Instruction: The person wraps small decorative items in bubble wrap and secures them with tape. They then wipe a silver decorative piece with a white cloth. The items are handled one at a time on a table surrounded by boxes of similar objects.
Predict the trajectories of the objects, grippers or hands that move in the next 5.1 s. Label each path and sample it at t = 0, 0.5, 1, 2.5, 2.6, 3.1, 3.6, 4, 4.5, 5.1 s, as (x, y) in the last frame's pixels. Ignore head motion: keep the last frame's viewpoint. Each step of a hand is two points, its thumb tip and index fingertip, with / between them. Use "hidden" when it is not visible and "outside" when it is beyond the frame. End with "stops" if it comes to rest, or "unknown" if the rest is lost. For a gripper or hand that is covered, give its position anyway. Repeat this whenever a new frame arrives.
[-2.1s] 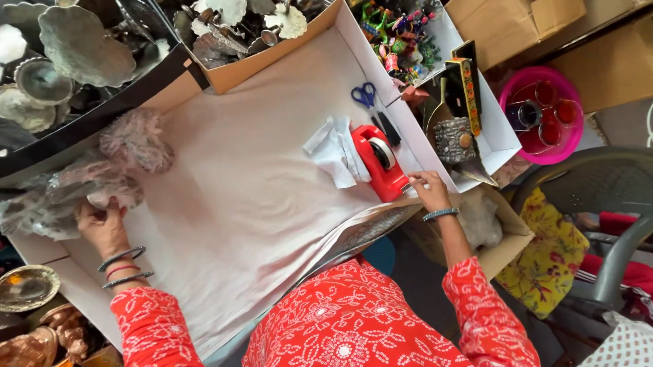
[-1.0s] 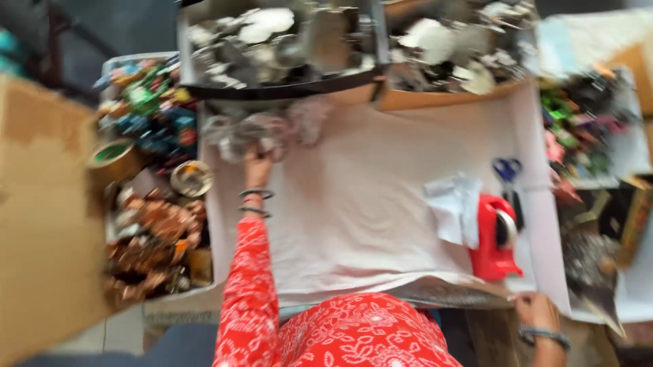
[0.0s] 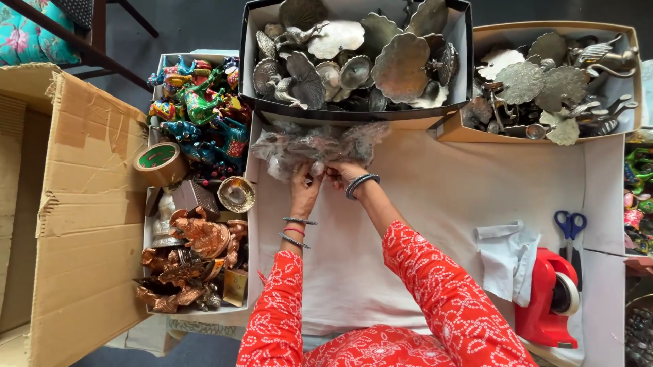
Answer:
bubble-wrapped ornament: (315, 152) (317, 151) (323, 154) (319, 160) (317, 158) (314, 160) (313, 158) (318, 157) (312, 154) (325, 144)
left hand: (322, 172)/(316, 161) (324, 172)/(321, 160) (331, 177)/(322, 162) (328, 187)/(312, 177) (331, 189)/(314, 181) (318, 180)/(313, 165) (320, 179)/(317, 173) (317, 178)/(314, 168) (309, 177)/(307, 168) (367, 234)/(375, 246)
right hand: (327, 161)/(329, 166) (325, 167)/(328, 172) (328, 175)/(332, 171) (342, 188)/(339, 177) (341, 178)/(335, 163) (326, 181)/(319, 164) (330, 173)/(331, 165) (337, 193)/(335, 177) (330, 185)/(328, 170) (434, 239)/(433, 246)

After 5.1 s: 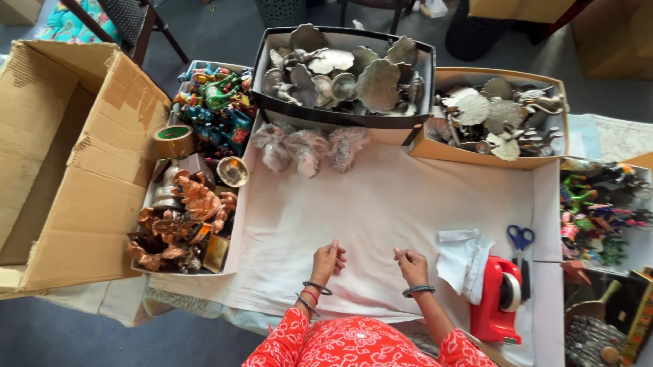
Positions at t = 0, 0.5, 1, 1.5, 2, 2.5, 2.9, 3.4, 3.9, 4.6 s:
silver peacock figurine: (379, 86) (379, 86) (370, 89) (404, 65) (419, 221) (395, 242) (387, 236) (398, 256) (392, 244) (403, 263)
white cloth: (462, 262) (462, 262) (462, 262) (462, 262) (462, 262) (463, 261) (447, 245) (412, 233) (412, 239) (436, 246)
left hand: (333, 239)/(341, 253) (345, 244)/(350, 258) (345, 245)/(349, 260) (345, 241)/(348, 254) (405, 250)/(388, 226) (389, 258)/(392, 251) (381, 257)/(388, 255) (386, 272)/(402, 272) (386, 265)/(404, 259) (403, 280)/(411, 279)
right hand: (394, 249)/(394, 257) (424, 164)/(424, 161) (372, 90)/(378, 59) (428, 72)/(430, 69) (431, 216)/(435, 218) (439, 265)/(451, 237) (449, 259)/(452, 246) (409, 265)/(405, 254) (413, 268)/(407, 256) (426, 248)/(424, 239)

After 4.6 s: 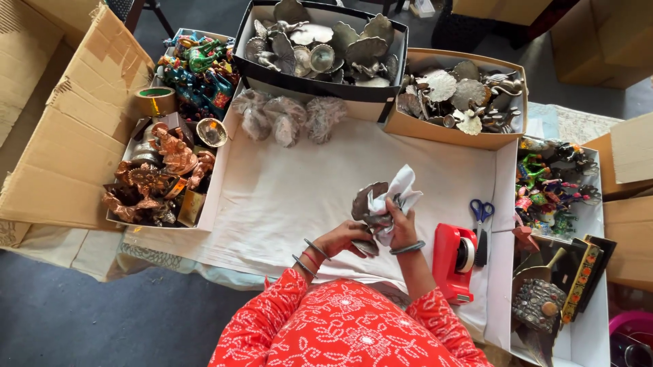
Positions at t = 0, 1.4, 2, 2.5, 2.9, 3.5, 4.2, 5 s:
silver peacock figurine: (366, 211) (365, 208) (364, 211) (368, 201) (361, 190) (374, 212) (372, 224) (354, 207)
white cloth: (397, 196) (386, 199) (372, 198) (412, 180) (387, 185) (397, 186) (379, 197) (402, 196)
left hand: (367, 232)/(375, 234) (366, 231)/(370, 226) (363, 226)/(363, 221) (358, 226)/(357, 218) (369, 218)/(371, 208) (390, 235)/(374, 214) (353, 183)/(370, 173) (346, 187)/(334, 165)
right hand: (389, 201)/(388, 194) (388, 201)/(387, 189) (380, 209)/(383, 198) (426, 181)/(423, 172) (387, 202)/(390, 196) (394, 189)/(397, 180) (377, 199)/(375, 189) (402, 200)/(404, 201)

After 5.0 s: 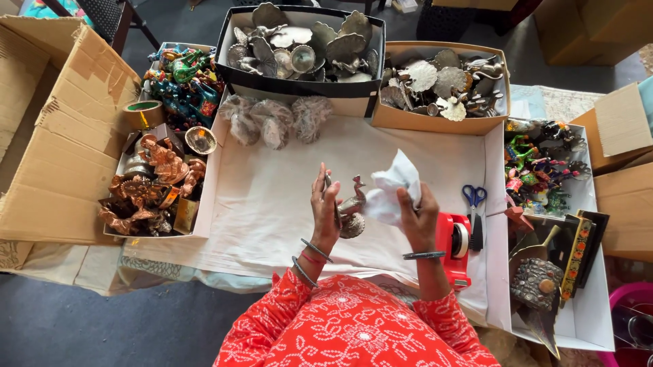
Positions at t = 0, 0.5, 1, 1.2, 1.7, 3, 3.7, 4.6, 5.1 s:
silver peacock figurine: (347, 204) (345, 198) (350, 211) (349, 207) (341, 200) (356, 184) (350, 206) (354, 199) (359, 200)
white cloth: (393, 190) (360, 201) (360, 191) (355, 216) (366, 176) (374, 210) (377, 180) (387, 185) (388, 197)
left hand: (336, 185)/(324, 164) (339, 186)/(321, 164) (334, 188)/(336, 163) (333, 184)/(349, 164) (336, 186)/(325, 161) (337, 183)/(354, 179) (332, 181)/(358, 190) stops
right hand: (393, 194)/(396, 194) (356, 231)/(349, 218) (361, 209)/(367, 188) (362, 220)/(358, 197) (354, 215)/(366, 192) (356, 215)/(363, 204) (372, 210)/(367, 198) (382, 201)/(385, 187) (375, 201)/(388, 182)

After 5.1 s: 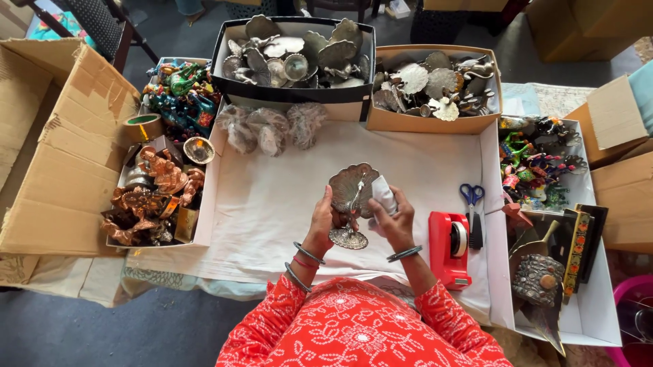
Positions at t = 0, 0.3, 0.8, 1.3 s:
silver peacock figurine: (353, 201) (354, 210) (364, 236) (351, 202)
white cloth: (382, 197) (383, 184) (358, 206) (384, 164)
left hand: (325, 184)/(351, 194) (332, 185)/(353, 202) (348, 192)/(367, 212) (324, 179)/(350, 188)
right hand: (369, 201)/(382, 182) (375, 192)/(380, 176) (360, 215)/(353, 199) (379, 178)/(385, 166)

